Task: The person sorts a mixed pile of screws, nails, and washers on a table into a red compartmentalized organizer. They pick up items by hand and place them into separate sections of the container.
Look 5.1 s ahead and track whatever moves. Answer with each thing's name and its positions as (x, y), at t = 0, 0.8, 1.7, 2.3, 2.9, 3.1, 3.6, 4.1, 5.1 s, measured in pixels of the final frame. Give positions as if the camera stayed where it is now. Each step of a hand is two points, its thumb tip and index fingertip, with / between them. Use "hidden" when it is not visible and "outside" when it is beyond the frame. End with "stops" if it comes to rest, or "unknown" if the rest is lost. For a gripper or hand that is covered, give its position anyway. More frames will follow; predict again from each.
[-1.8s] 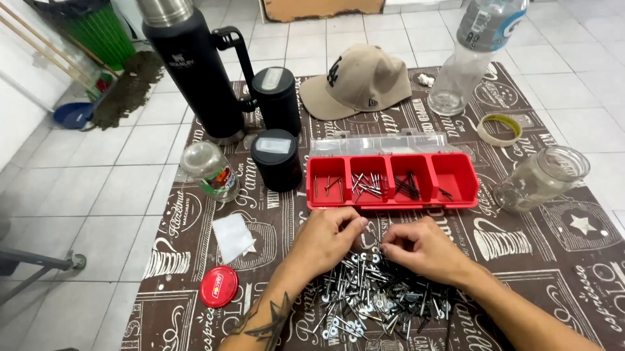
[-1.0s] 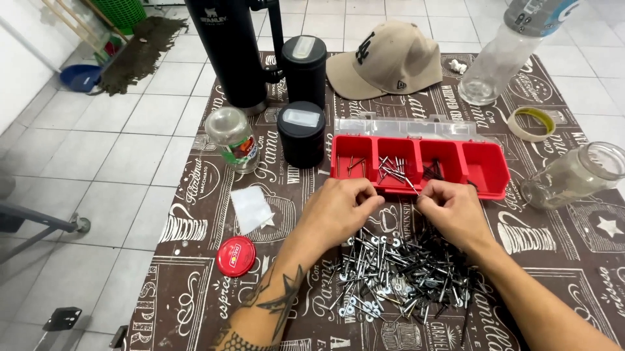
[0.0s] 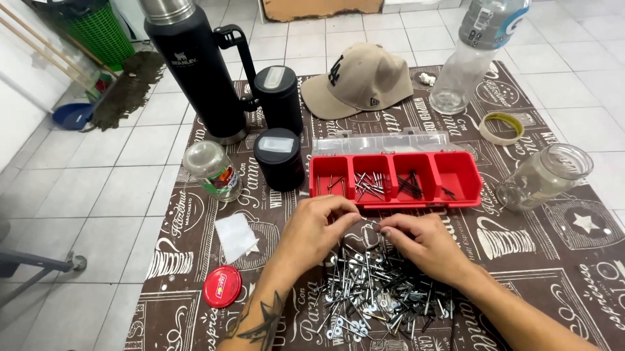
silver nail: (369, 220) (383, 199) hidden hidden hidden hidden hidden hidden hidden
left hand: (358, 218)/(361, 218) (358, 230)/(357, 235) (378, 251)/(370, 254) (381, 246)/(378, 246) (367, 230)/(369, 230) (363, 230)/(366, 226) (368, 224)/(367, 227) (355, 224)/(357, 224) (371, 268)/(374, 266)
right hand: (385, 234)/(374, 234) (396, 218)/(388, 225) (393, 261)/(389, 260) (387, 251)/(385, 240) (397, 234)/(393, 227) (397, 235)/(393, 227) (396, 239)/(398, 250) (399, 219)/(390, 206) (392, 234)/(383, 224)

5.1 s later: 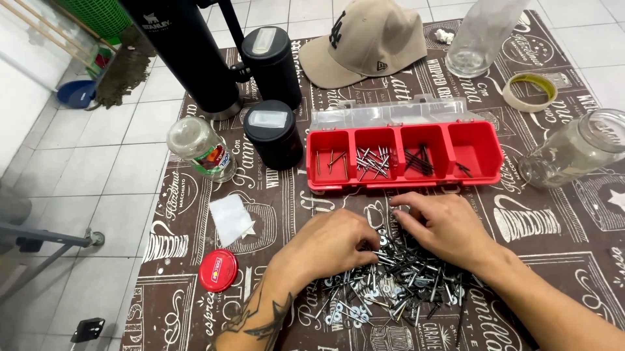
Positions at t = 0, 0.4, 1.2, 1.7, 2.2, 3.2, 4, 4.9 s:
silver nail: hidden (381, 216) (383, 220) (383, 214) (384, 173) hidden hidden hidden
left hand: (373, 256)/(377, 253) (372, 211)/(374, 213) (379, 213)/(380, 221) (377, 213)/(380, 211) (361, 198)/(367, 199) (379, 266)/(387, 257) (362, 214)/(365, 211) (338, 211)/(343, 210)
right hand: (398, 217)/(388, 206) (398, 218)/(387, 223) (389, 225)/(390, 233) (391, 223)/(392, 230) (398, 193)/(387, 183) (401, 215)/(395, 208) (400, 215)/(390, 209) (408, 196)/(399, 171)

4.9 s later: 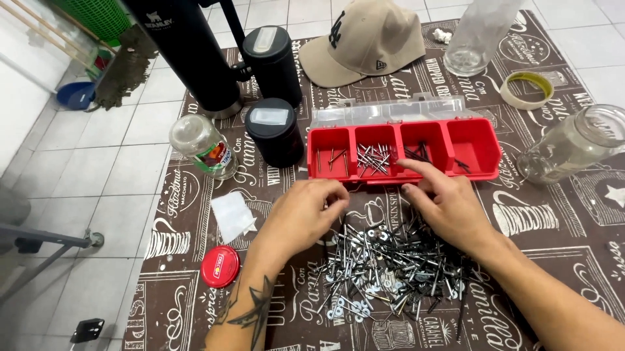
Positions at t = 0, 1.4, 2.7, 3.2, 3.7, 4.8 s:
left hand: (340, 206)/(345, 206) (367, 208)/(370, 204) (346, 232)/(355, 232) (373, 210)/(377, 209) (372, 205)/(378, 199) (353, 202)/(356, 200)
right hand: (408, 192)/(400, 168) (393, 221)/(389, 218) (395, 210)/(384, 198) (398, 211)/(385, 205) (402, 206)/(393, 202) (398, 194)/(389, 187)

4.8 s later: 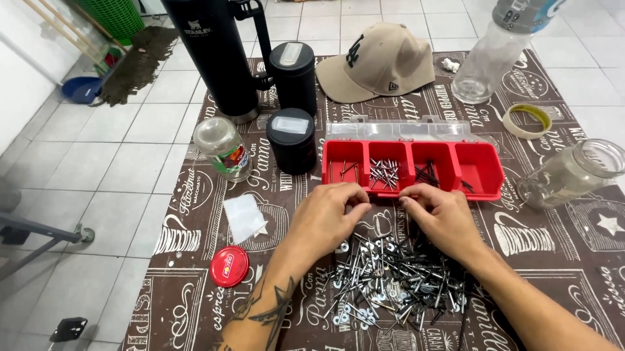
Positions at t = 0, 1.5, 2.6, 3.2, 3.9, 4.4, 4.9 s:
left hand: (364, 210)/(368, 209) (376, 224)/(379, 217) (367, 214)/(371, 210) (380, 232)/(379, 230) (395, 238)/(393, 231) (392, 228)/(395, 221) (389, 222)/(392, 216)
right hand: (405, 206)/(397, 200) (405, 226)/(395, 224) (408, 201)/(402, 191) (398, 241)/(396, 239) (398, 234)/(402, 237) (418, 215)/(411, 214) (409, 217)/(400, 211)

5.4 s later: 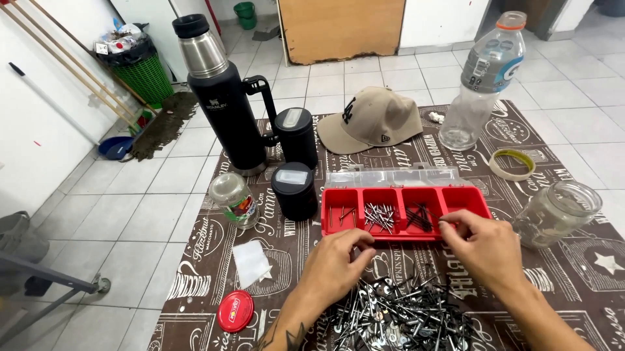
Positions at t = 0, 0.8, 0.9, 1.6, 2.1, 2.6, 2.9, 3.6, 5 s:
long black screw: hidden hidden hidden hidden (393, 242) (392, 245) (392, 255) (400, 264) (429, 221)
left hand: (374, 252)/(376, 244) (393, 295)/(387, 279) (399, 310)/(391, 287) (392, 294)/(393, 288) (378, 255)/(382, 252) (375, 258)/(382, 256) (377, 265)/(383, 259) (385, 272)/(394, 271) (379, 261)/(383, 261)
right hand: (444, 227)/(442, 222) (421, 243)/(419, 234) (416, 248)/(415, 239) (401, 267)/(399, 257) (414, 253)/(406, 232) (415, 256)/(404, 245) (413, 256)/(407, 247) (409, 258)/(403, 255) (435, 227)/(435, 230)

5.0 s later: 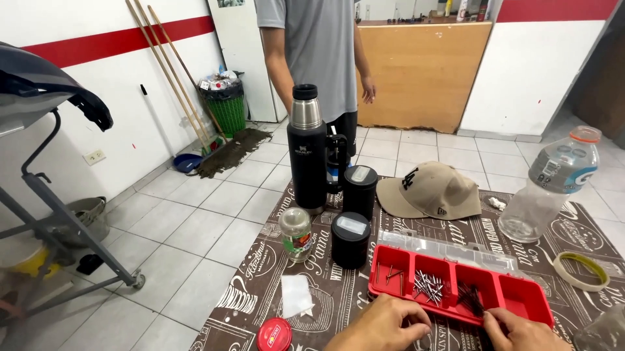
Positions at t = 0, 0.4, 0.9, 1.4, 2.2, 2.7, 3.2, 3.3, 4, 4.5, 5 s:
short black screw: hidden hidden hidden hidden hidden hidden hidden (437, 334) (440, 341) (514, 300) hidden
left hand: (427, 329)/(430, 331) (430, 324)/(431, 326) (425, 326)/(433, 321) (425, 327)/(434, 327) (421, 322)/(422, 316) outside outside/(434, 345) (431, 342)/(435, 336) (438, 349)/(445, 335) (424, 328)/(425, 325) outside
right hand: (485, 314)/(484, 318) (493, 316)/(488, 314) (463, 323)/(458, 320) (435, 349)/outside (471, 310)/(480, 313) (448, 327)/(455, 327) (462, 333)/(458, 337) (457, 341)/(450, 345) (443, 350)/(434, 347) (526, 308)/(523, 304) (526, 304)/(526, 300)

